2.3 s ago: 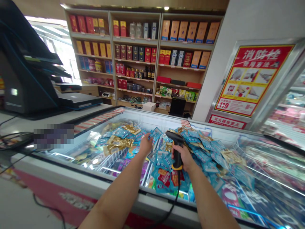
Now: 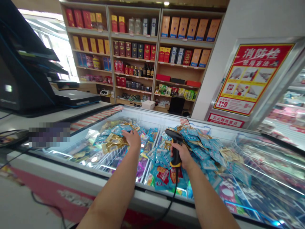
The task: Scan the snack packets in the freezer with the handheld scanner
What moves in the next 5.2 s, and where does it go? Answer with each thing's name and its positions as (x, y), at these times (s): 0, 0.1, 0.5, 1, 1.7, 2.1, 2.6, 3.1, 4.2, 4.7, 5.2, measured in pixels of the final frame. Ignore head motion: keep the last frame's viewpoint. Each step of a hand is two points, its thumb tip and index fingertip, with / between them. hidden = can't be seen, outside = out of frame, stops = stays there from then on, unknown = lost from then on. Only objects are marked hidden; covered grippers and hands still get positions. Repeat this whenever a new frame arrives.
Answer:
black and yellow handheld barcode scanner: (176, 146) (176, 146) (176, 145) (176, 145) (176, 146) (175, 146) (174, 147) (174, 147) (174, 147) (175, 146) (185, 141)
blue snack packet: hidden hidden hidden (152, 154) (153, 137) (152, 132) (147, 128) (147, 128) (127, 128) hidden hidden
right hand: (172, 143)/(172, 146) (172, 142)/(172, 147) (172, 143)/(172, 147) (172, 143)/(171, 144) (172, 143)/(172, 147) (171, 143)/(172, 147) (171, 144)/(171, 149) (170, 145)/(171, 150) (170, 144)/(171, 148) (171, 144)/(171, 149) (182, 138)/(181, 141)

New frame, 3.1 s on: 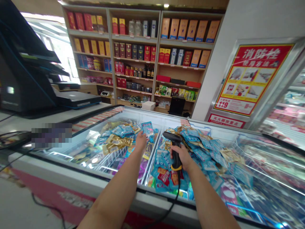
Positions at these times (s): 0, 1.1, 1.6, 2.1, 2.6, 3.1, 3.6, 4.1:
black and yellow handheld barcode scanner: (175, 148) (175, 147) (175, 147) (186, 142) (189, 141) (188, 140) (187, 141) (183, 142)
blue snack packet: (147, 128) (128, 129) hidden hidden hidden hidden hidden hidden
blue snack packet: hidden hidden hidden (172, 158) (172, 151) (171, 144) (168, 146) (164, 141)
left hand: (145, 134)/(145, 131) (139, 128)/(127, 124) (161, 142)/(160, 143) (164, 141)/(163, 138) (169, 160)/(168, 142) (170, 152)/(171, 139) (174, 176)/(181, 170) (164, 140)/(164, 137)
right hand: (171, 146)/(172, 150) (171, 145)/(172, 149) (171, 144)/(172, 150) (183, 139)/(182, 142) (187, 139)/(185, 138) (187, 138)/(184, 139) (185, 139)/(182, 140) (182, 139)/(180, 141)

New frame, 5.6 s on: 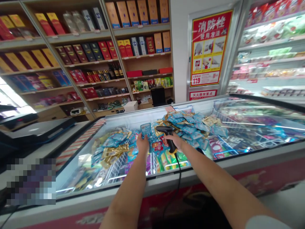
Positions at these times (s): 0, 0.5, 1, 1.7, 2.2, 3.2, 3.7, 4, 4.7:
blue snack packet: hidden hidden hidden (152, 131) (135, 132) (121, 137) hidden hidden hidden

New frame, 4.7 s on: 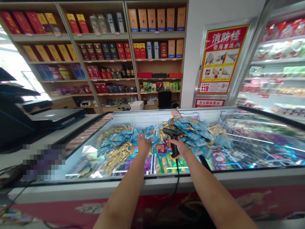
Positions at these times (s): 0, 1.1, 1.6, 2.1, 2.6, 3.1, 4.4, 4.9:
blue snack packet: (153, 139) (153, 139) (153, 140) (154, 136) (156, 133) (156, 132) hidden hidden
left hand: (149, 139)/(146, 133) (125, 143)/(117, 140) (153, 144)/(148, 137) unknown

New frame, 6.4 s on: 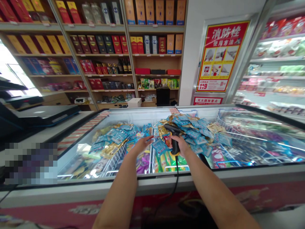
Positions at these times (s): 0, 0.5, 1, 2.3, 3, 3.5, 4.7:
blue and red snack packet: (147, 137) (145, 130) (148, 130) (146, 134) (147, 132) (148, 131) (117, 140)
left hand: (153, 141)/(153, 137) (146, 134)/(143, 132) (143, 132)/(142, 132) (145, 134)/(141, 133) (144, 135)/(142, 133) (145, 135)/(143, 132) (115, 139)/(111, 139)

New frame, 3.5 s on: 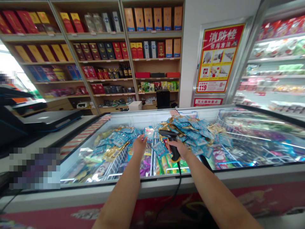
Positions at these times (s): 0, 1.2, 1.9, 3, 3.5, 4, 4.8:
blue and red snack packet: (149, 134) (118, 143) hidden hidden hidden hidden hidden
blue snack packet: (160, 149) (160, 149) (160, 149) (146, 134) (150, 134) stops
left hand: (146, 137)/(144, 135) (117, 142)/(113, 142) (149, 137)/(148, 135) (146, 137)/(143, 135) (148, 139)/(148, 139) stops

